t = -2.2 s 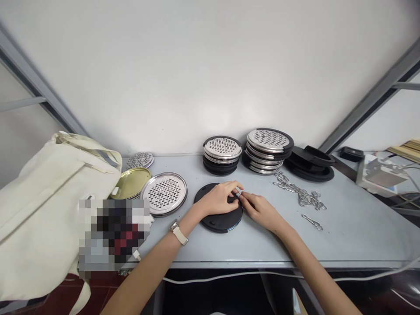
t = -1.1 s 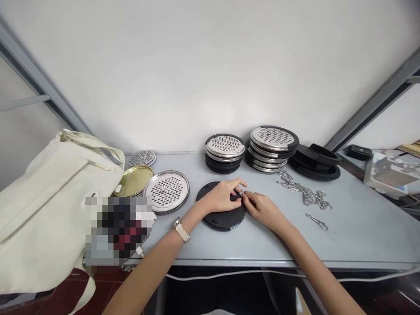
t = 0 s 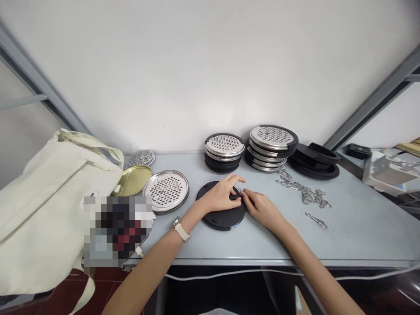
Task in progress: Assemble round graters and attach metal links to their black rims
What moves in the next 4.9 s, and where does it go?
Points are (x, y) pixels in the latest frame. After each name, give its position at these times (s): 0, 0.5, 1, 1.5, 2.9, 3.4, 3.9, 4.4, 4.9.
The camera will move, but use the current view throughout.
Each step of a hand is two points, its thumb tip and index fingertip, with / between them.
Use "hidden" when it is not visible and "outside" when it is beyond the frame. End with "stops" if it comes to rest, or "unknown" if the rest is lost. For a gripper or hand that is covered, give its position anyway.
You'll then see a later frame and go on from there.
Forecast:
left hand: (239, 199)/(247, 184) (239, 199)/(247, 183) (239, 199)/(247, 183) (240, 200)/(247, 186) (240, 199)/(247, 191) (240, 198)/(246, 193) (241, 199)/(243, 196) stops

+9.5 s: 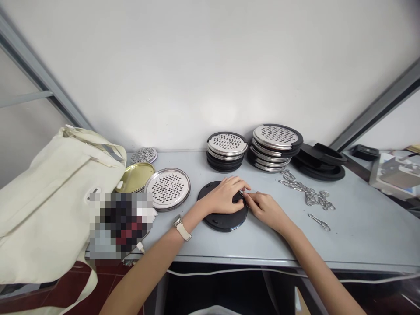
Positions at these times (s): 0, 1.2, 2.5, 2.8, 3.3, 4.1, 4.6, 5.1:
left hand: (241, 200)/(252, 192) (241, 191)/(247, 195) (239, 189)/(244, 194) (236, 190)/(242, 195) (240, 204)/(253, 188) (241, 200)/(256, 188) stops
right hand: (244, 194)/(250, 209) (243, 196)/(252, 210) (243, 198)/(255, 210) (243, 201)/(256, 208) (246, 204)/(257, 209) stops

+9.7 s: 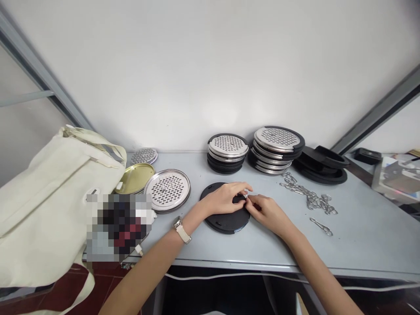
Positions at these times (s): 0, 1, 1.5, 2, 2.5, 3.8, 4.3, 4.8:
right hand: (246, 201)/(252, 212) (248, 197)/(248, 204) (247, 199)/(250, 209) (247, 199)/(250, 208) stops

